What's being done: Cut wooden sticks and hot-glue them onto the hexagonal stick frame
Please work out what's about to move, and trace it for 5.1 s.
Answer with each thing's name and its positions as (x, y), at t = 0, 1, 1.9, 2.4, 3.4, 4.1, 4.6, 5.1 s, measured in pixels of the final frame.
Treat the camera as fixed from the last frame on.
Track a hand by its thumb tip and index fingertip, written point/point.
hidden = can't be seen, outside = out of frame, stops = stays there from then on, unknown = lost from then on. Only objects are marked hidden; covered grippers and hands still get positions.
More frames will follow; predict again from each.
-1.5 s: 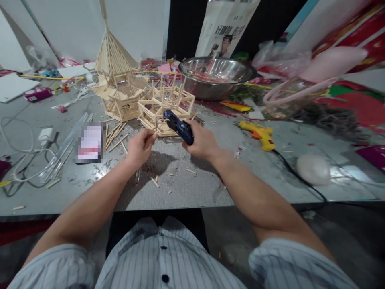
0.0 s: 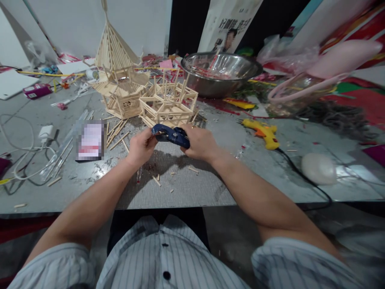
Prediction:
blue cutting pliers: (176, 136) (178, 137) (177, 136) (177, 137) (215, 110) (180, 134) stops
left hand: (156, 136)/(155, 141) (155, 137)/(158, 140) (155, 136)/(159, 138) (156, 136)/(156, 141) (159, 136)/(160, 136) (157, 137)/(159, 138) (155, 138)/(162, 136) (157, 136)/(164, 134)
right hand: (182, 145)/(177, 128) (183, 144)/(177, 129) (183, 145)/(178, 129) (183, 145)/(177, 131) (207, 119)/(219, 108) (185, 143)/(178, 122) (184, 144)/(178, 125) (184, 144)/(178, 126)

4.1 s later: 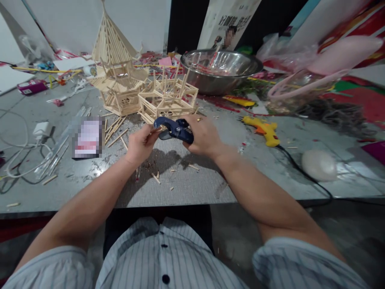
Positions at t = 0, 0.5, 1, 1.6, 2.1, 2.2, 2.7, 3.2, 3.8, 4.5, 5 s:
blue cutting pliers: (180, 130) (179, 131) (179, 132) (179, 132) (179, 130) (188, 123) (222, 106) (214, 117) (218, 122) stops
short wooden stick: (162, 129) (161, 130) (161, 131) (159, 131) (163, 132) (162, 128) (159, 124) (159, 128) (167, 132) stops
left hand: (156, 133)/(158, 134) (154, 134)/(161, 132) (156, 132)/(163, 130) (157, 130)/(154, 140) (161, 132)/(162, 132) (161, 132)/(163, 129) (157, 130)/(160, 126) (158, 132)/(158, 129) (163, 135)/(165, 134) (161, 134)/(161, 133) (167, 132)/(159, 138)
right hand: (185, 140)/(177, 119) (184, 141)/(177, 121) (183, 141)/(177, 122) (183, 141)/(177, 125) (183, 141)/(178, 125) (186, 135)/(183, 119) (213, 119)/(230, 106) (203, 119)/(218, 116) (172, 137)/(166, 134) (178, 129)/(175, 131) (177, 131)/(174, 133)

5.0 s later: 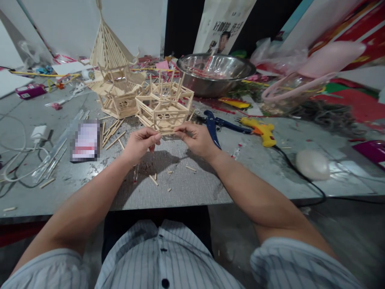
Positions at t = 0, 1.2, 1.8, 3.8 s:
yellow hot glue gun: (261, 130) (261, 130) (261, 130) (246, 60)
short wooden stick: (167, 134) (161, 137) (163, 141) (193, 145)
left hand: (164, 135)/(157, 140) (147, 128)/(153, 138) (162, 143)/(163, 145) (186, 144)/(181, 147)
right hand: (173, 133)/(171, 135) (168, 137)/(166, 140) (172, 131)/(170, 134) (242, 77)/(238, 73)

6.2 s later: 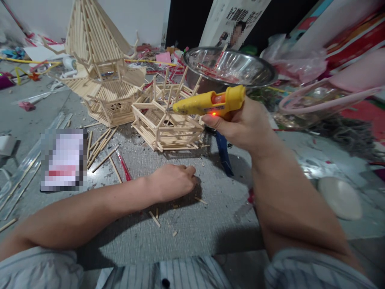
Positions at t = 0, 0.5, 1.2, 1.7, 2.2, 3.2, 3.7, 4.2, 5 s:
yellow hot glue gun: (214, 102) (259, 88) (243, 98) (243, 99) (245, 99) (316, 80) (278, 131) (275, 141) (275, 141)
short wooden stick: hidden hidden hidden hidden hidden hidden (176, 124) (177, 116) (181, 104)
left hand: (187, 182)/(184, 184) (188, 182)/(184, 184) (187, 182)/(183, 184) (187, 181)/(183, 183) (187, 182)/(184, 184) (183, 166)/(184, 169) (172, 126)/(171, 127) (172, 115)/(171, 117) (169, 99)/(169, 101)
right hand: (201, 120)/(206, 109) (233, 112)/(236, 102) (225, 117)/(225, 103) (225, 118)/(229, 109) (227, 119)/(227, 102) (282, 92)/(285, 88) (261, 121)/(266, 125) unknown

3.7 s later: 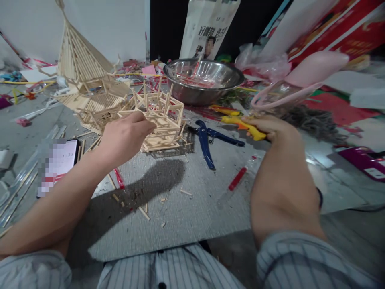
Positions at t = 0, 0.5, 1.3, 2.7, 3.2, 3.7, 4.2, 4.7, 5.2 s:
yellow hot glue gun: (247, 126) (245, 135) stops
short wooden stick: (155, 127) (155, 121) (158, 111) (158, 116) stops
left hand: (150, 129)/(152, 130) (150, 120)/(151, 122) (146, 108)/(148, 109) (150, 116)/(148, 114) (152, 115)/(148, 114) stops

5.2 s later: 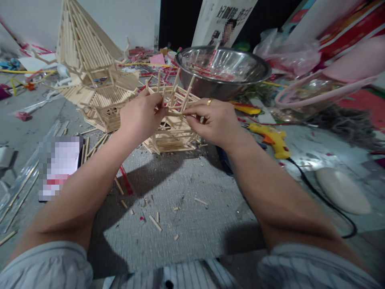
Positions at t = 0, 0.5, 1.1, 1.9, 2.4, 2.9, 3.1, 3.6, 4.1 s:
hexagonal stick frame: (171, 121) (171, 121) (171, 121) (171, 121) (171, 121) (171, 121) (171, 121) (170, 121) (179, 127)
left hand: (164, 110)/(161, 111) (163, 109)/(159, 111) (179, 123)/(173, 122) (187, 126)/(173, 117) (186, 128)/(173, 119) (144, 64)/(140, 78) (155, 100)/(140, 113) (156, 129)/(136, 135) (152, 128)/(141, 135)
right hand: (187, 118)/(178, 118) (186, 119)/(177, 119) (185, 119)/(184, 98) (182, 136)/(179, 93) (183, 136)/(179, 93) (181, 126)/(178, 99) (205, 99)/(197, 101) (202, 113)/(191, 96) (213, 127)/(201, 108)

